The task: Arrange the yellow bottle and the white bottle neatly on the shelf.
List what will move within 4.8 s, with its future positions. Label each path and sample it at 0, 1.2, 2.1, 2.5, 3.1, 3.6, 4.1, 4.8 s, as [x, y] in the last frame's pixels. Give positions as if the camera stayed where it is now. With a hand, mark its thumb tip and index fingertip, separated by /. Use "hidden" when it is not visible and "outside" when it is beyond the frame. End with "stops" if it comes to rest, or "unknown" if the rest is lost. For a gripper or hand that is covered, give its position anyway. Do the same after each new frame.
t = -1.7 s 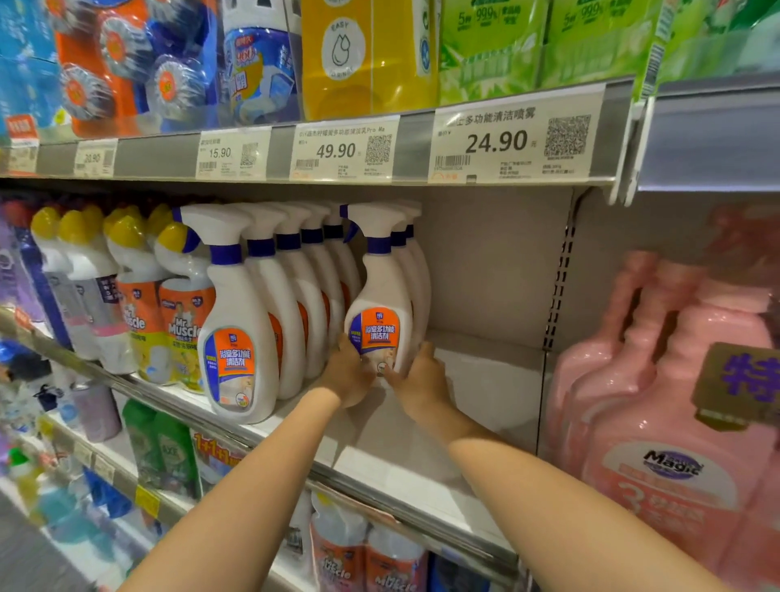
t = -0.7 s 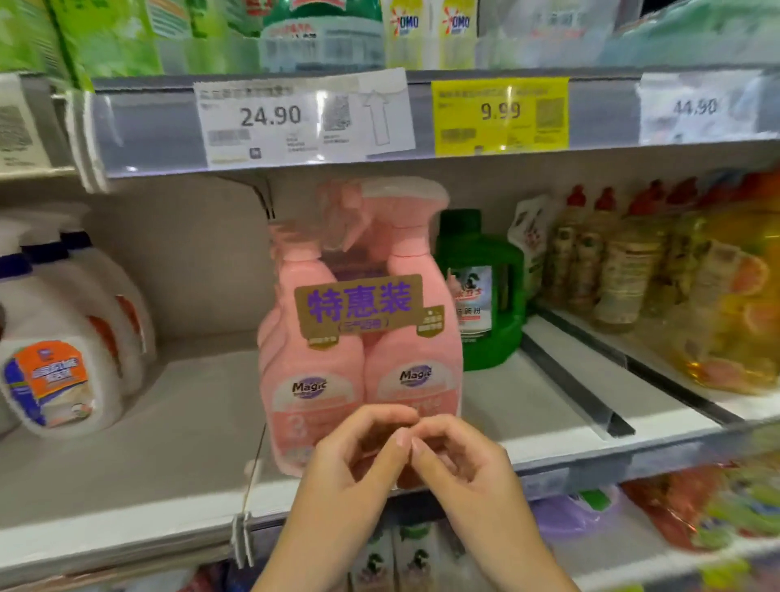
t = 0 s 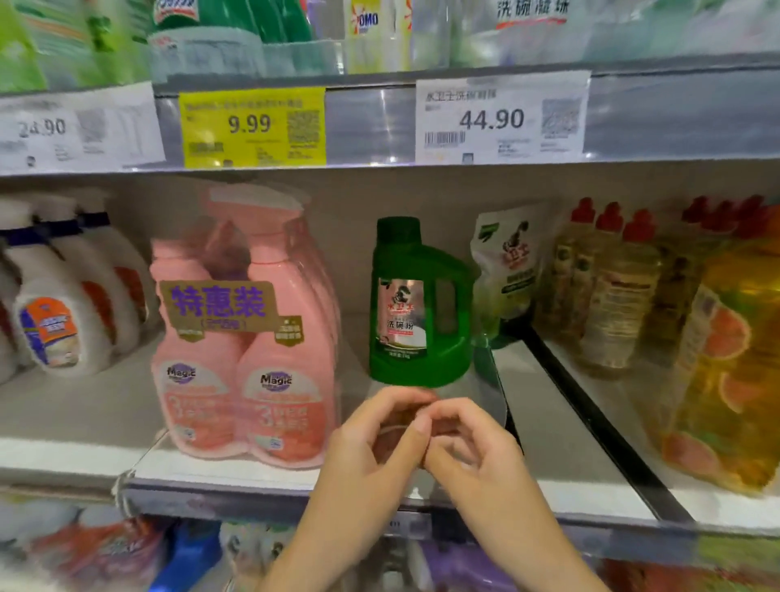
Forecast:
white and green Seaways pouch: [509, 271] [509, 271] [503, 259] [513, 264] [547, 297] [548, 311] [568, 321] [544, 319]
left hand: [428, 420]/[442, 400] [586, 338]/[567, 295] [505, 287]/[468, 274] [488, 290]/[490, 293] [498, 308]/[520, 309] [500, 309]/[518, 321] [513, 330]/[508, 325] [549, 439]/[536, 397]
right hand: [414, 439]/[409, 423] [631, 415]/[639, 389] [573, 409]/[596, 366] [564, 406]/[583, 367] [541, 396]/[579, 343] [582, 325]/[565, 323] [548, 409]/[629, 345] [559, 424]/[550, 384]

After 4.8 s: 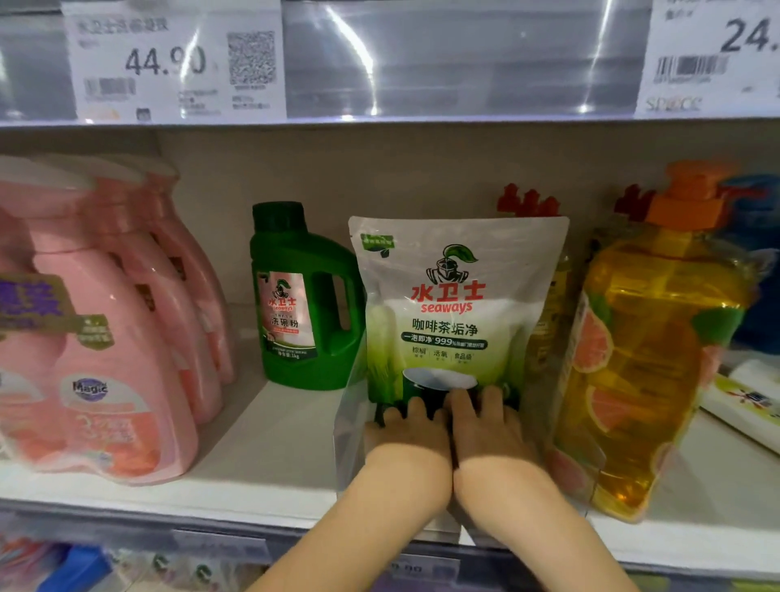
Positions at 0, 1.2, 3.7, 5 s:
white and green Seaways pouch: [453, 317] [441, 267] [448, 260] [448, 260]
yellow dish soap bottle with orange pump: [646, 360] [646, 360] [645, 326] [689, 373]
left hand: [438, 452]/[437, 403] [426, 396]/[405, 344] [749, 386]/[599, 282] outside/[645, 285]
right hand: [448, 435]/[449, 390] [424, 311]/[469, 314] [770, 388]/[710, 361] [722, 438]/[716, 357]

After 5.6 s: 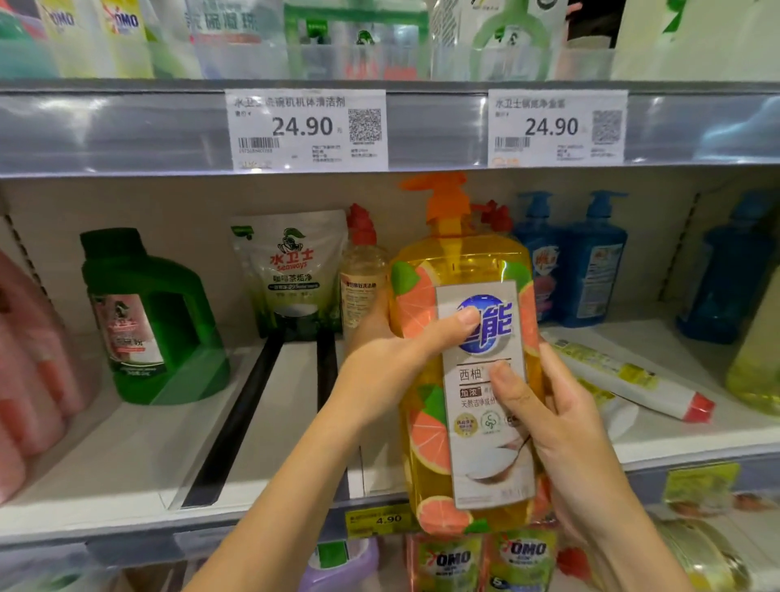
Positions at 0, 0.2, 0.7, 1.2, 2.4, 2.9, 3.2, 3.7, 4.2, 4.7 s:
yellow dish soap bottle with orange pump: [469, 372] [489, 386] [558, 473] [691, 539] outside outside outside outside outside outside
left hand: [481, 331]/[450, 294] [497, 336]/[470, 302] [586, 435]/[535, 362] outside/[686, 423] outside outside outside outside outside outside
right hand: [497, 375]/[488, 325] [527, 392]/[516, 332] [609, 505]/[607, 408] outside outside outside outside outside outside outside

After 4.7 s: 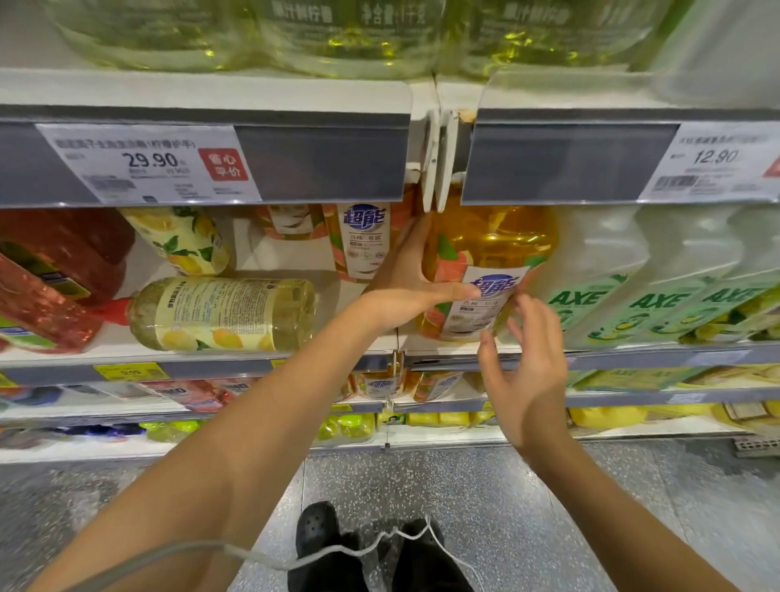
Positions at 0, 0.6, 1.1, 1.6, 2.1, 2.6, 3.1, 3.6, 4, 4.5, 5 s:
left hand: [494, 290]/[441, 208] [410, 322]/[417, 304] unknown
right hand: [485, 333]/[513, 295] [429, 354]/[418, 350] unknown

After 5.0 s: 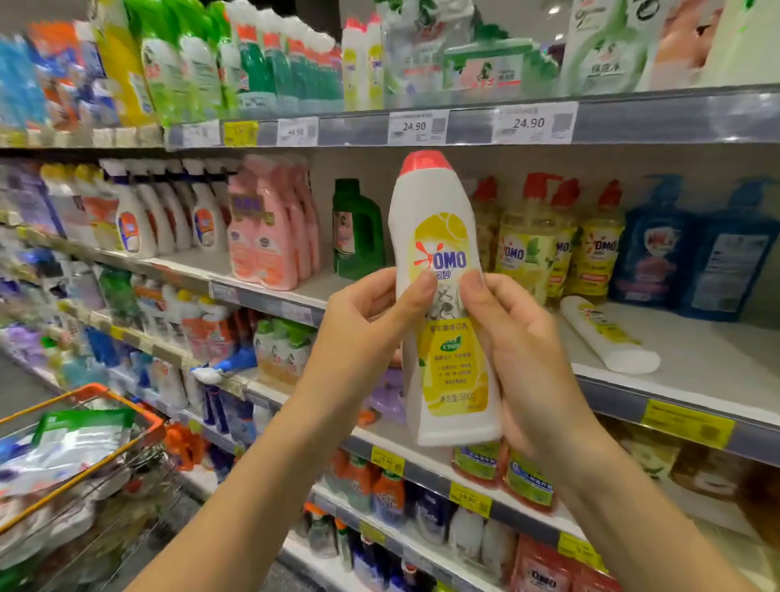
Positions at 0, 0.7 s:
white OMO bottle with red cap: [444, 302] [198, 223]
left hand: [430, 279]/[448, 278] [120, 199]/[158, 196]
right hand: [465, 277]/[440, 281] [148, 196]/[155, 205]

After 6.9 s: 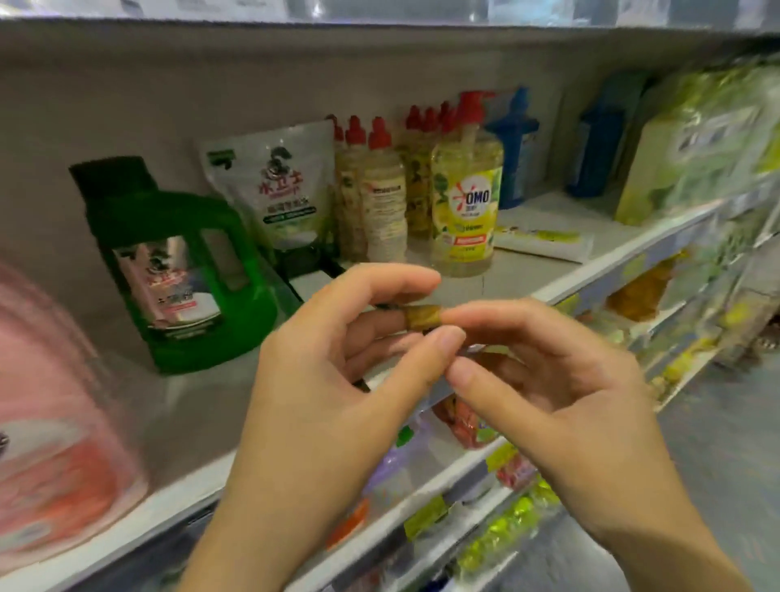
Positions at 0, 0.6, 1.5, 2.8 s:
white OMO bottle with red cap: [540, 242] [540, 242] [532, 236] [608, 242]
left hand: [475, 344]/[456, 285] [576, 259]/[556, 233] [520, 252]/[506, 231] [591, 230]/[586, 238]
right hand: [439, 372]/[438, 332] [574, 249]/[565, 226] [514, 252]/[524, 232] [604, 234]/[587, 210]

